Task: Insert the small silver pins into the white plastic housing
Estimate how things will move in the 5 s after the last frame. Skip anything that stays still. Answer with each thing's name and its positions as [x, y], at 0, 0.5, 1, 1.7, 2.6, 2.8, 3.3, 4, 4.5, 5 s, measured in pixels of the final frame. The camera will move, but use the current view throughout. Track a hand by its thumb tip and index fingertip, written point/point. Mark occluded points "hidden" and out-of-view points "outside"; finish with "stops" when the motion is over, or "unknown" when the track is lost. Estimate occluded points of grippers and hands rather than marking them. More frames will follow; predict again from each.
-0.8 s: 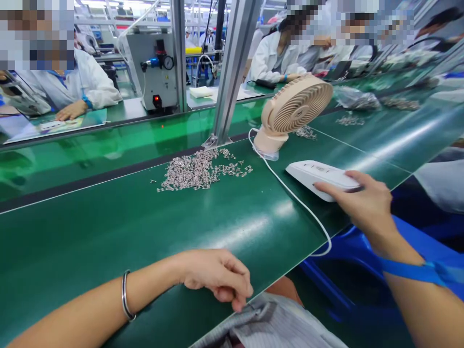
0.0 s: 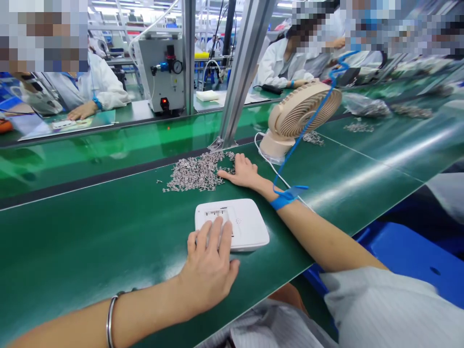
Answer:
white plastic housing: [232, 224] [232, 239] [227, 242] [233, 238] [193, 235] [193, 235] [193, 236] [192, 236] [191, 236] [175, 234]
pile of small silver pins: [199, 172] [202, 168] [208, 166] [206, 172] stops
small silver pin: hidden hidden hidden hidden [212, 199] [204, 211] [203, 217] [203, 218] [200, 219] hidden
left hand: [236, 254]/[229, 224] [252, 287]/[253, 256] [249, 283]/[252, 257] [259, 317]/[248, 254] [217, 251]/[211, 226] [217, 253]/[212, 228] [217, 252]/[212, 228] [216, 253]/[211, 229] [214, 256]/[211, 229] [193, 243]/[192, 219]
right hand: [216, 172]/[236, 154] [172, 191]/[164, 170] [177, 182]/[174, 171] [233, 180]/[235, 182] [213, 200]/[214, 203] [208, 211]/[209, 215] [207, 214]/[207, 221] [217, 220]/[205, 223] [214, 224]/[203, 227] [204, 210]/[206, 211]

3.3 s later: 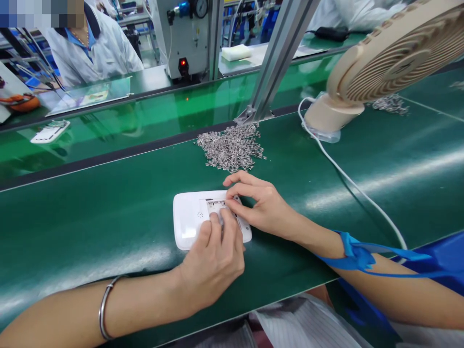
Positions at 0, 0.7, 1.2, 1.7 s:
white plastic housing: [212, 219] [211, 220] [210, 220] [193, 216]
left hand: [239, 240]/[235, 214] [238, 240]/[233, 214] [235, 242]/[233, 215] [212, 227]/[212, 202]
right hand: [230, 198]/[229, 206] [241, 206]/[227, 208] [237, 209]/[224, 211] [226, 193]/[228, 194]

